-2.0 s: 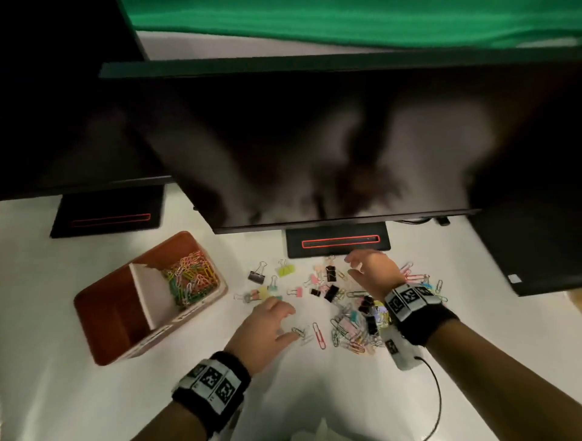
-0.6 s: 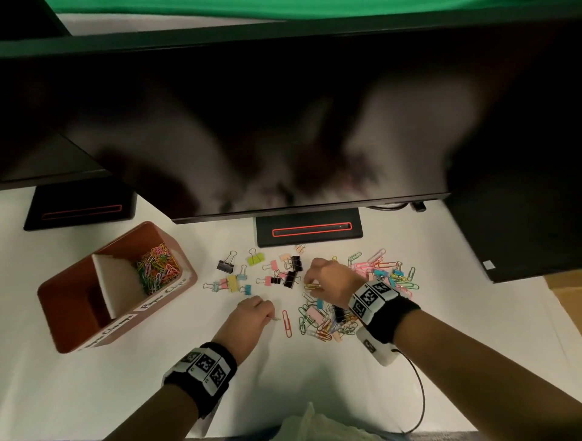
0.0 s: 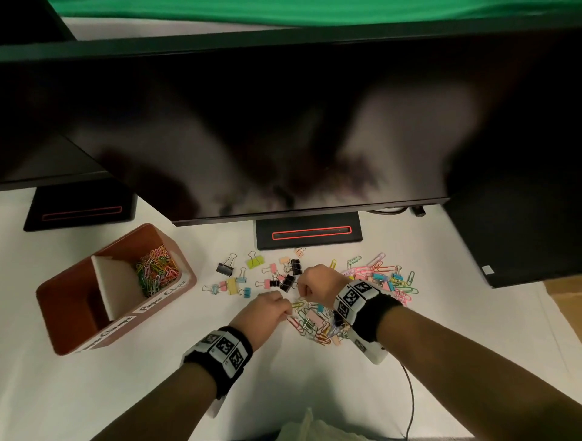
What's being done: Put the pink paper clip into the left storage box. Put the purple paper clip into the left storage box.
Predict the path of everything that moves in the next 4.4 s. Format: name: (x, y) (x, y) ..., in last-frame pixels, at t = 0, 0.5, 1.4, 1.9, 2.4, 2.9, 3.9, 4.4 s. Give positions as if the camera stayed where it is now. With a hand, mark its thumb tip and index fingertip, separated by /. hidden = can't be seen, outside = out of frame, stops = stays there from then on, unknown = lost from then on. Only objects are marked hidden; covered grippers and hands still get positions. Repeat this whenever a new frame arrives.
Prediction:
orange paper clip: (292, 319) (291, 310) (296, 299) (277, 297) (127, 264) hidden hidden hidden
yellow paper clip: (333, 265) (333, 265) (331, 270) (324, 279) (138, 257) hidden hidden hidden
left hand: (288, 309)/(291, 308) (282, 312)/(287, 308) (289, 295)/(291, 296) (267, 299)/(270, 301) (127, 268)/(127, 266) (214, 272)/(224, 259) (333, 281)/(336, 274) (323, 275)/(323, 275)
right hand: (310, 292)/(303, 294) (313, 292)/(306, 294) (335, 270)/(328, 267) (328, 278)/(322, 274) (146, 261)/(144, 256) (264, 259)/(261, 250) (365, 272)/(358, 270) (357, 268)/(341, 258)

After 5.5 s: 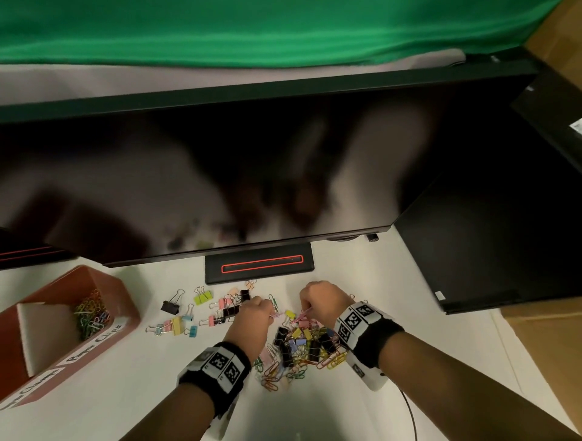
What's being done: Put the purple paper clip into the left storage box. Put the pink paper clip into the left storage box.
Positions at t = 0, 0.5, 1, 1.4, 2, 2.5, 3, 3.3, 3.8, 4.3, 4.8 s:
pink paper clip: (304, 315) (300, 313) (100, 304) (58, 306) hidden hidden hidden hidden hidden hidden hidden
purple paper clip: hidden hidden hidden hidden hidden hidden hidden (281, 359) (281, 359) (273, 351) (266, 353)
green paper clip: hidden hidden hidden hidden hidden (250, 358) (250, 358) (250, 358) (250, 358) (255, 347) (248, 348)
black binder clip: hidden hidden hidden hidden (277, 338) (279, 318) (282, 297) stops
black binder clip: hidden hidden hidden hidden hidden (278, 366) (281, 366) (283, 340) (263, 301) stops
left hand: (268, 312)/(273, 309) (263, 309)/(263, 309) (47, 319)/(41, 325) (58, 313)/(64, 295) (259, 366)/(270, 342) (251, 336)/(248, 338) (248, 368)/(249, 339) (244, 362)/(243, 342) (256, 370)/(251, 336) (253, 350)/(256, 340) (252, 352)/(255, 338)
right hand: (311, 308)/(306, 306) (301, 315)/(295, 313) (108, 306)/(103, 305) (64, 310)/(67, 298) (289, 358)/(281, 326) (278, 326)/(275, 316) (282, 378)/(271, 354) (280, 346)/(277, 340) (281, 345)/(266, 330) (272, 338)/(268, 337) (266, 350)/(265, 345)

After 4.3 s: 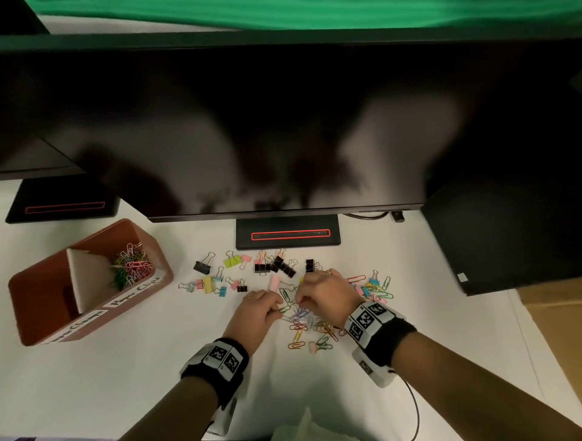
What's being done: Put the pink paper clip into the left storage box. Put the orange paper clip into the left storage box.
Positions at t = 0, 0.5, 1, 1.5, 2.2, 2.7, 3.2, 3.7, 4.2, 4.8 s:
purple paper clip: (301, 313) (293, 316) (294, 313) (238, 275) hidden hidden hidden hidden hidden hidden
black binder clip: (310, 266) (310, 266) (310, 266) (310, 266) (310, 266) (310, 266) (317, 255) stops
left hand: (280, 312)/(282, 304) (278, 314)/(282, 302) (273, 325)/(271, 318) (196, 277)/(195, 281) (144, 264)/(152, 249) (280, 297)/(272, 284) (277, 286)/(277, 279) (263, 293)/(261, 287) (265, 319)/(268, 312) (290, 321)/(298, 307)
right hand: (300, 301)/(296, 301) (293, 313)/(291, 309) (298, 309)/(294, 310) (240, 275)/(236, 277) (173, 259)/(174, 251) (319, 284)/(309, 279) (319, 278)/(319, 278) (316, 291)/(310, 287) (315, 294)/(311, 291) (310, 305)/(306, 301)

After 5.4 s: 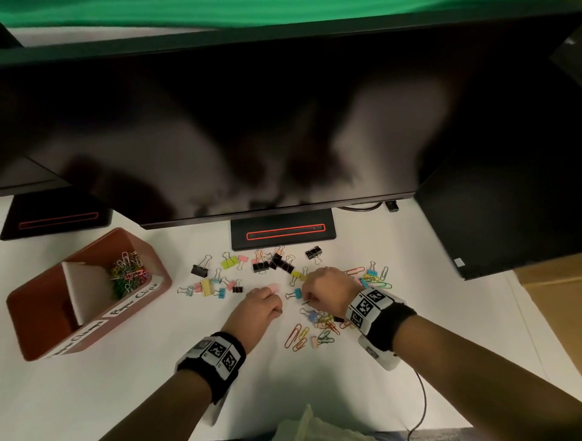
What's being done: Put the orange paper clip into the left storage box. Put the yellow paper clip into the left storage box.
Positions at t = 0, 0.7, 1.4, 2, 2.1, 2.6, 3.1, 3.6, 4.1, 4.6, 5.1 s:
orange paper clip: (293, 336) (279, 334) (244, 308) hidden hidden hidden hidden hidden hidden hidden hidden
pink binder clip: (272, 288) (239, 296) (220, 293) stops
left hand: (278, 308)/(281, 306) (238, 319)/(243, 316) (195, 314)/(203, 306) (117, 283)/(95, 248) (146, 290)/(137, 257) (232, 324)/(226, 313) (219, 323)/(215, 331) (311, 304)/(320, 296) (333, 281)/(333, 277) (322, 284)/(326, 280) (318, 274)/(319, 272)
right hand: (307, 298)/(304, 299) (294, 328)/(285, 330) (247, 306)/(241, 308) (124, 270)/(109, 259) (159, 274)/(152, 267) (286, 352)/(282, 349) (288, 342)/(287, 343) (373, 292)/(372, 288) (362, 278)/(357, 278) (355, 274)/(348, 275) (379, 298)/(368, 291)

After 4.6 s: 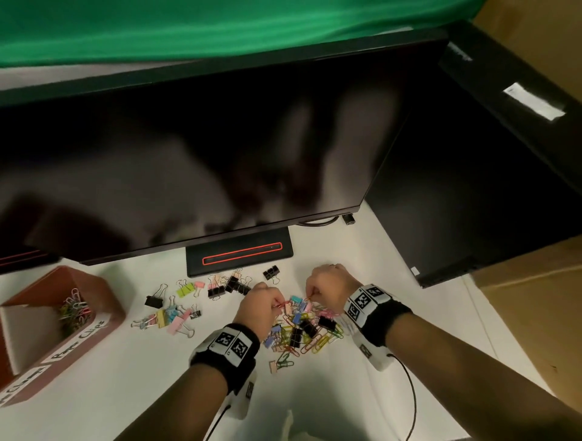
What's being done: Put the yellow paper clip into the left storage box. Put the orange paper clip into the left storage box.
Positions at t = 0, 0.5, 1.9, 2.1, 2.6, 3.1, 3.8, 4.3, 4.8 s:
pink paper clip: hidden hidden hidden (316, 305) (310, 300) (126, 299) hidden hidden hidden
left hand: (280, 305)/(284, 300) (272, 296)/(273, 293) (269, 312)/(274, 312) (269, 310)/(274, 308) (258, 308)/(261, 310) (89, 309)/(91, 313) (105, 305)/(110, 298) (264, 313)/(271, 302) (268, 307)/(272, 305)
right hand: (311, 292)/(306, 293) (336, 315)/(326, 308) (322, 302)/(318, 299) (320, 302)/(315, 295) (319, 298)/(318, 298) (147, 296)/(146, 296) (150, 305)/(146, 304) (312, 301)/(295, 297) (311, 304)/(307, 301)

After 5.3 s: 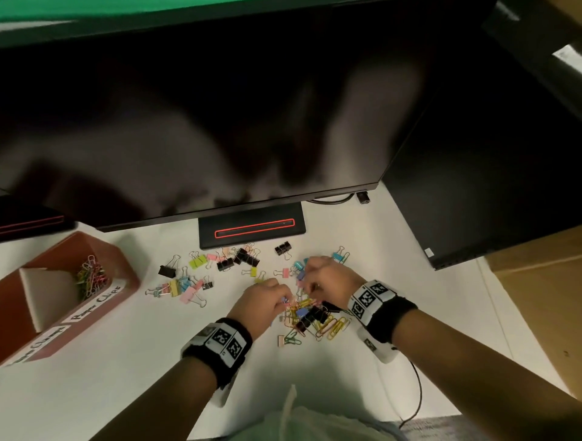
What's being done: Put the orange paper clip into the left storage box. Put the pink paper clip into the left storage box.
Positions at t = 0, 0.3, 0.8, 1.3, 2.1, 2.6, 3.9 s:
yellow paper clip: hidden (307, 293) (309, 289) (307, 288) (55, 271) hidden hidden
pink paper clip: (286, 303) (276, 284) (279, 304) (263, 299) hidden hidden hidden
left hand: (286, 301)/(292, 296) (274, 283)/(275, 278) (280, 302)/(274, 305) (261, 297)/(258, 302) (48, 286)/(56, 272) (215, 299)/(225, 282) (291, 322)/(289, 312)
right hand: (311, 295)/(309, 295) (314, 285)/(304, 278) (310, 292)/(303, 279) (313, 286)/(304, 281) (53, 280)/(58, 260) (271, 287)/(271, 269) (318, 319)/(308, 300)

